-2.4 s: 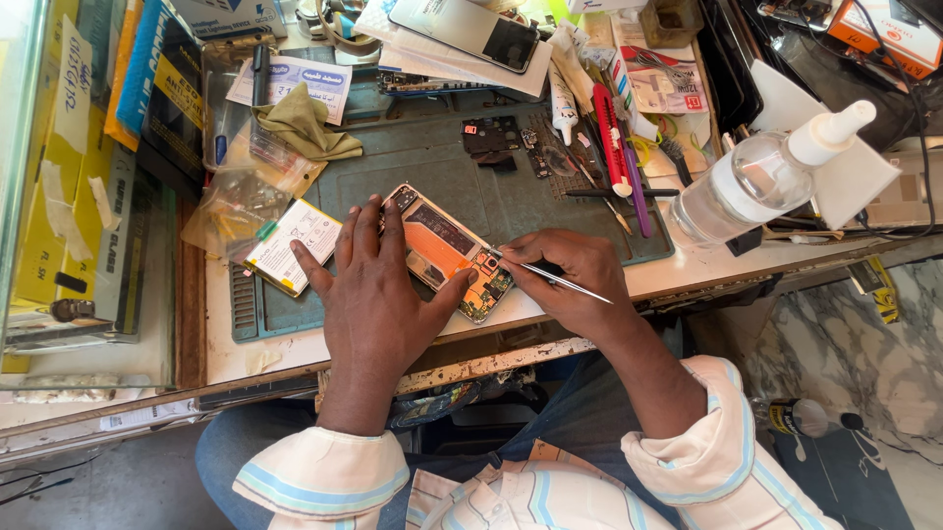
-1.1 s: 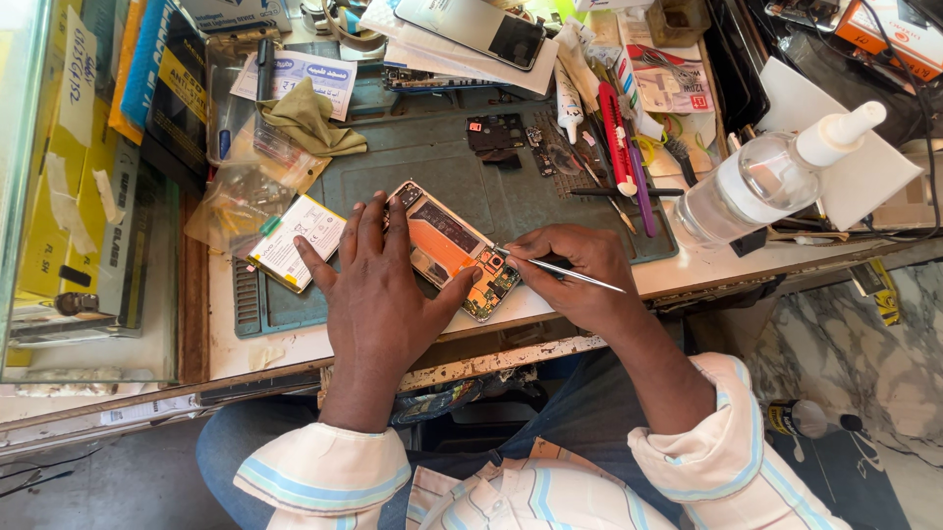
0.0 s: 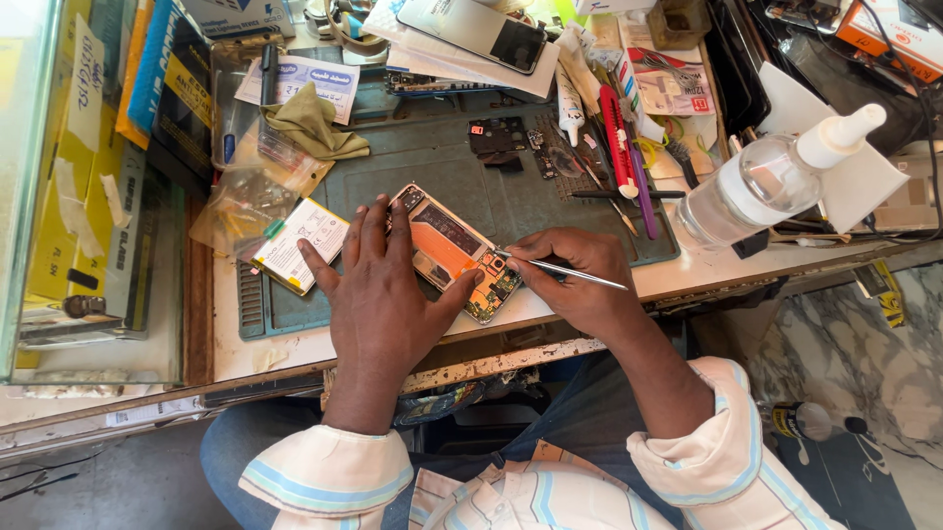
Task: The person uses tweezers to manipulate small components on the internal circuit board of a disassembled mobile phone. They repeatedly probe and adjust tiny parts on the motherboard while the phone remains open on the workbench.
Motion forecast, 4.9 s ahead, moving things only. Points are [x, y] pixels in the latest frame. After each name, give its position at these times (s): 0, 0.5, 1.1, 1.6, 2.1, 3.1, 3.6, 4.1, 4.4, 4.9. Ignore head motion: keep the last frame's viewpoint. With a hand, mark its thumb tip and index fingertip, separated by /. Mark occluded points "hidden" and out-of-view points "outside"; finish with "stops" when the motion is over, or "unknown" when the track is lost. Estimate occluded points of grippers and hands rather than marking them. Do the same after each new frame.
left hand: [471, 278]/[392, 205] [472, 277]/[393, 206] [473, 278]/[403, 195] [490, 247]/[497, 241] [488, 242]/[491, 239] [477, 225]/[478, 230] [469, 222]/[471, 219] [462, 208]/[465, 209] [445, 193]/[447, 192] [485, 231]/[470, 223]

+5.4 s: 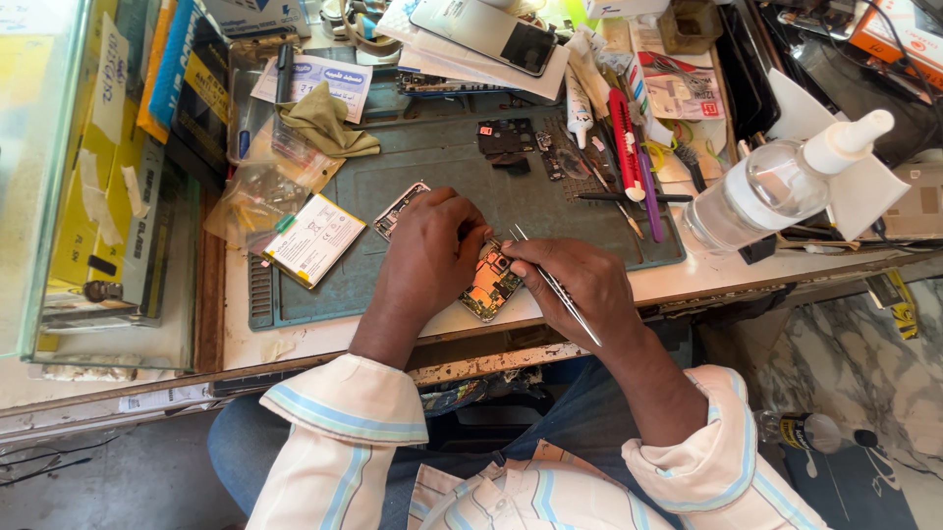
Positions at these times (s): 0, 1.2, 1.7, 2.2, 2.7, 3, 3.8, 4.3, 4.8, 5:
left hand: [483, 230]/[475, 231] [447, 188]/[445, 196] [438, 180]/[439, 191] [448, 218]/[470, 203] [461, 219]/[462, 218] [449, 207]/[450, 207] [473, 227]/[457, 225] [466, 226]/[459, 221] [459, 208]/[453, 203] [497, 340]/[493, 332]

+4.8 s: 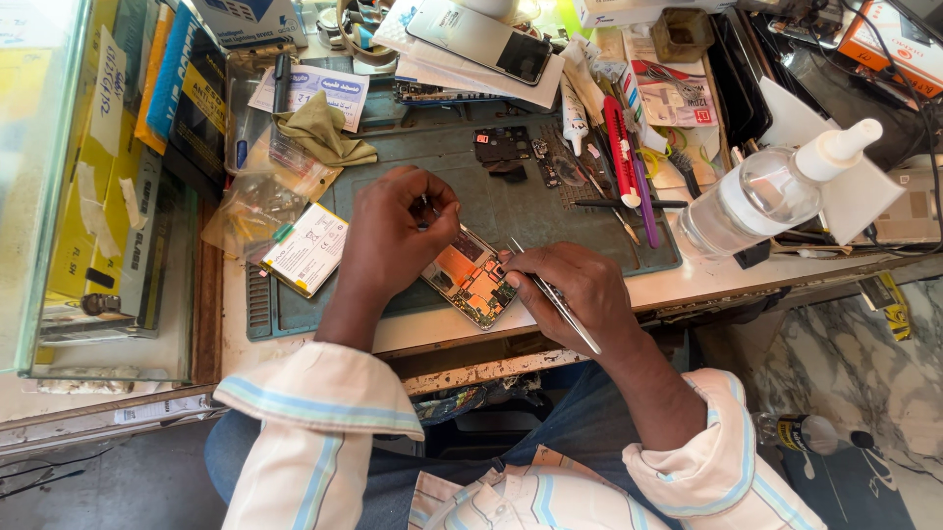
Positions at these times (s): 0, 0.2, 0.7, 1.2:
metal tweezers: [557, 299] [565, 287] [568, 281] [573, 282]
left hand: [453, 212]/[448, 207] [493, 344]/[490, 336] [492, 430]/[501, 425] [500, 427]/[506, 401]

